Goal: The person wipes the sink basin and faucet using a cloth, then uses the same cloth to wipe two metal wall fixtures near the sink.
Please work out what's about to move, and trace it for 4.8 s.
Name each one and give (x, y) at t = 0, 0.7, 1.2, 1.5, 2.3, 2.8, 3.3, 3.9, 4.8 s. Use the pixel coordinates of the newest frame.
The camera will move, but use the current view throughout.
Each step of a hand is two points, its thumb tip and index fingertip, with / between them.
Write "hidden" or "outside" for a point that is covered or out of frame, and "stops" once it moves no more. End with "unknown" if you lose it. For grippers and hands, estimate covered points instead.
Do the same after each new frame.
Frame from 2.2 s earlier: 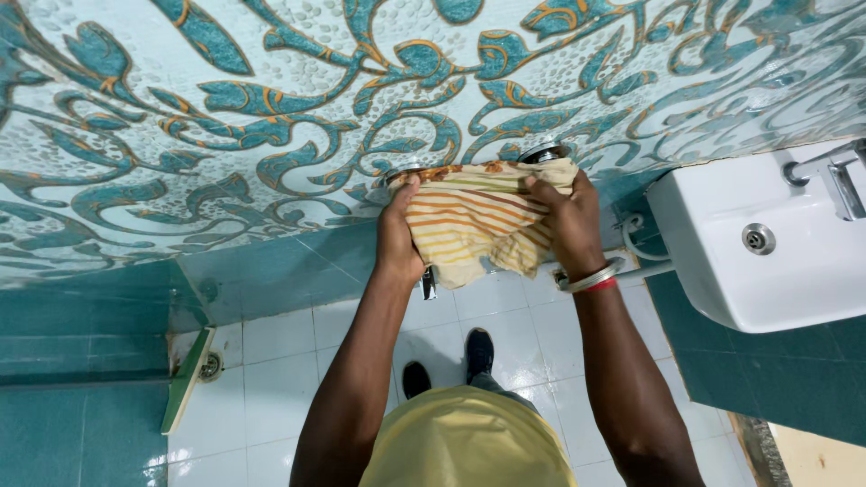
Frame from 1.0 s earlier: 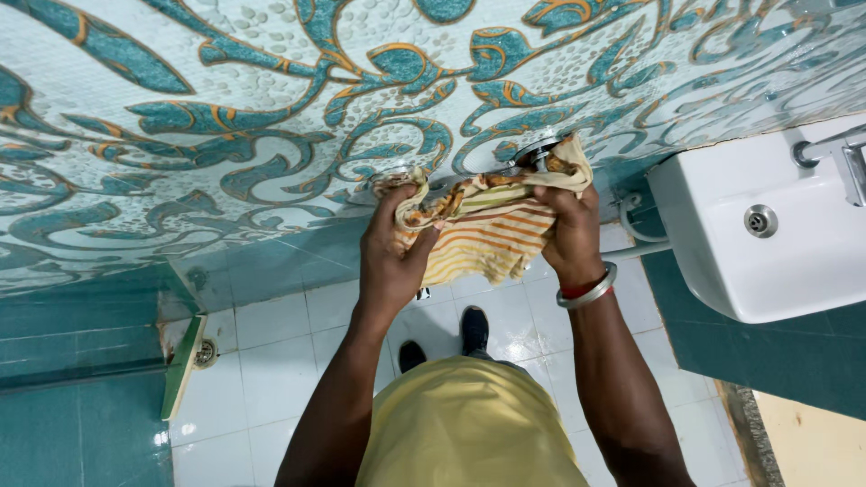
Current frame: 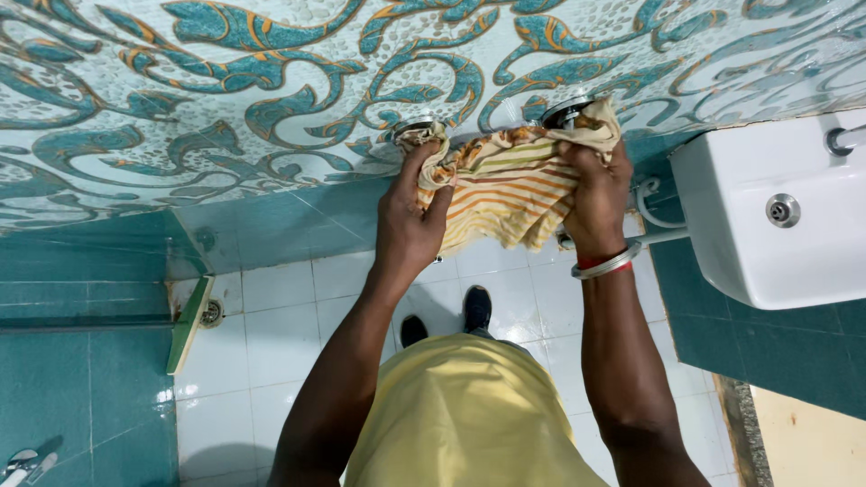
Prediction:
yellow and orange striped cloth: (503, 185) (507, 181) (490, 201) (488, 183) (470, 263) (476, 230) (472, 224) (479, 226) (481, 231)
left hand: (447, 180)/(428, 146) (453, 171)/(433, 141) (440, 201)/(425, 163) (431, 215)/(423, 171) (414, 260)/(377, 233) (428, 204)/(425, 208) (420, 206)/(422, 223) (435, 209)/(418, 219) (426, 219)/(418, 225)
right hand: (567, 153)/(575, 124) (578, 146)/(566, 126) (540, 181)/(555, 145) (548, 174)/(560, 147) (524, 248)/(554, 223) (508, 187)/(536, 187) (507, 190)/(536, 193) (520, 200)/(520, 193) (526, 198)/(512, 200)

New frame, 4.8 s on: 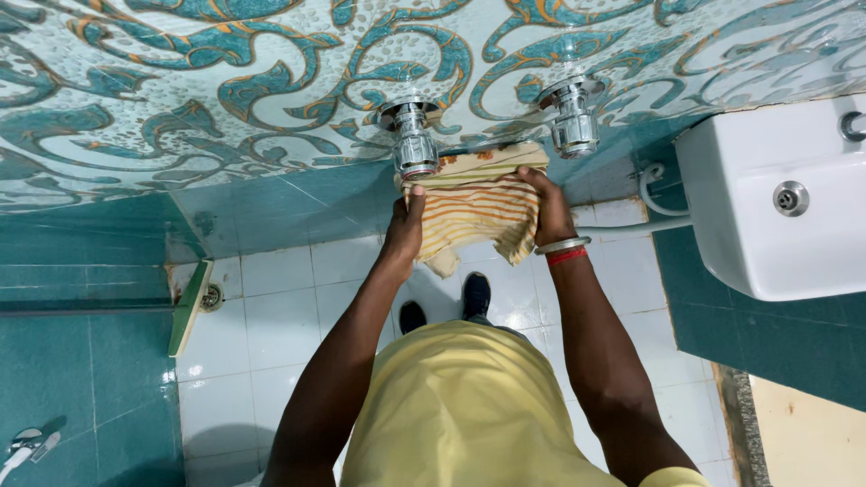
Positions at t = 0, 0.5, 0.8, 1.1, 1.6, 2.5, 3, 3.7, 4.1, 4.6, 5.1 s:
left hand: (420, 189)/(412, 197) (416, 194)/(400, 199) (416, 192)/(411, 207) (418, 204)/(422, 219) (423, 197)/(422, 210) (417, 206)/(415, 213) (425, 200)/(421, 203) (434, 168)/(417, 174) (439, 179)/(424, 180) (445, 190)/(437, 170) (446, 200)/(441, 172)
right hand: (524, 169)/(510, 171) (524, 174)/(507, 175) (524, 171)/(509, 176) (535, 176)/(516, 182) (536, 167)/(523, 180) (532, 172)/(523, 178) (530, 176)/(527, 177) (515, 156)/(527, 142) (518, 159)/(522, 142) stops

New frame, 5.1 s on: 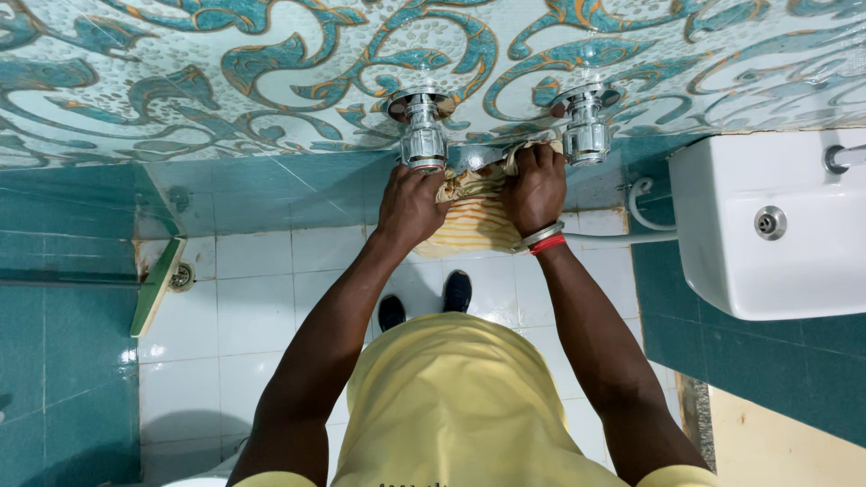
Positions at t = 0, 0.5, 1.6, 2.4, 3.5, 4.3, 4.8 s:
yellow and orange striped cloth: (474, 211) (473, 211) (480, 208) (481, 218) (497, 194) (489, 207) (487, 256)
left hand: (443, 205)/(441, 176) (446, 205)/(444, 172) (456, 201)/(447, 170) (459, 208)/(452, 175) (471, 194)/(455, 174) (456, 197)/(457, 188) (441, 270)/(448, 263)
right hand: (519, 178)/(519, 154) (521, 175)/(517, 154) (525, 176)/(527, 151) (518, 178)/(525, 152) (531, 154)/(535, 142) (522, 180)/(533, 159) (518, 254)/(524, 231)

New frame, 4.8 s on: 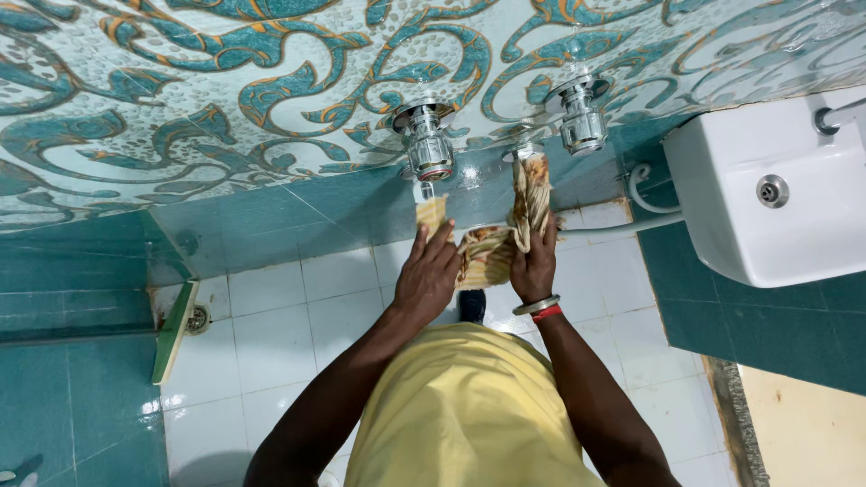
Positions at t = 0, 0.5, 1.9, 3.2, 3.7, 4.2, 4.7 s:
yellow and orange striped cloth: (490, 246) (484, 289) (461, 243) (473, 253) (472, 201) (469, 210) (471, 217)
left hand: (448, 266)/(453, 258) (447, 303)/(423, 285) (421, 228)/(396, 236) (428, 239)/(407, 253) (400, 198)/(392, 199) (423, 205)/(409, 197) (433, 231)/(413, 227)
right hand: (520, 240)/(523, 216) (534, 277)/(537, 269) (504, 198)/(519, 207) (509, 212)/(526, 226) (541, 179)/(543, 170) (513, 204)/(526, 167) (497, 217)/(527, 202)

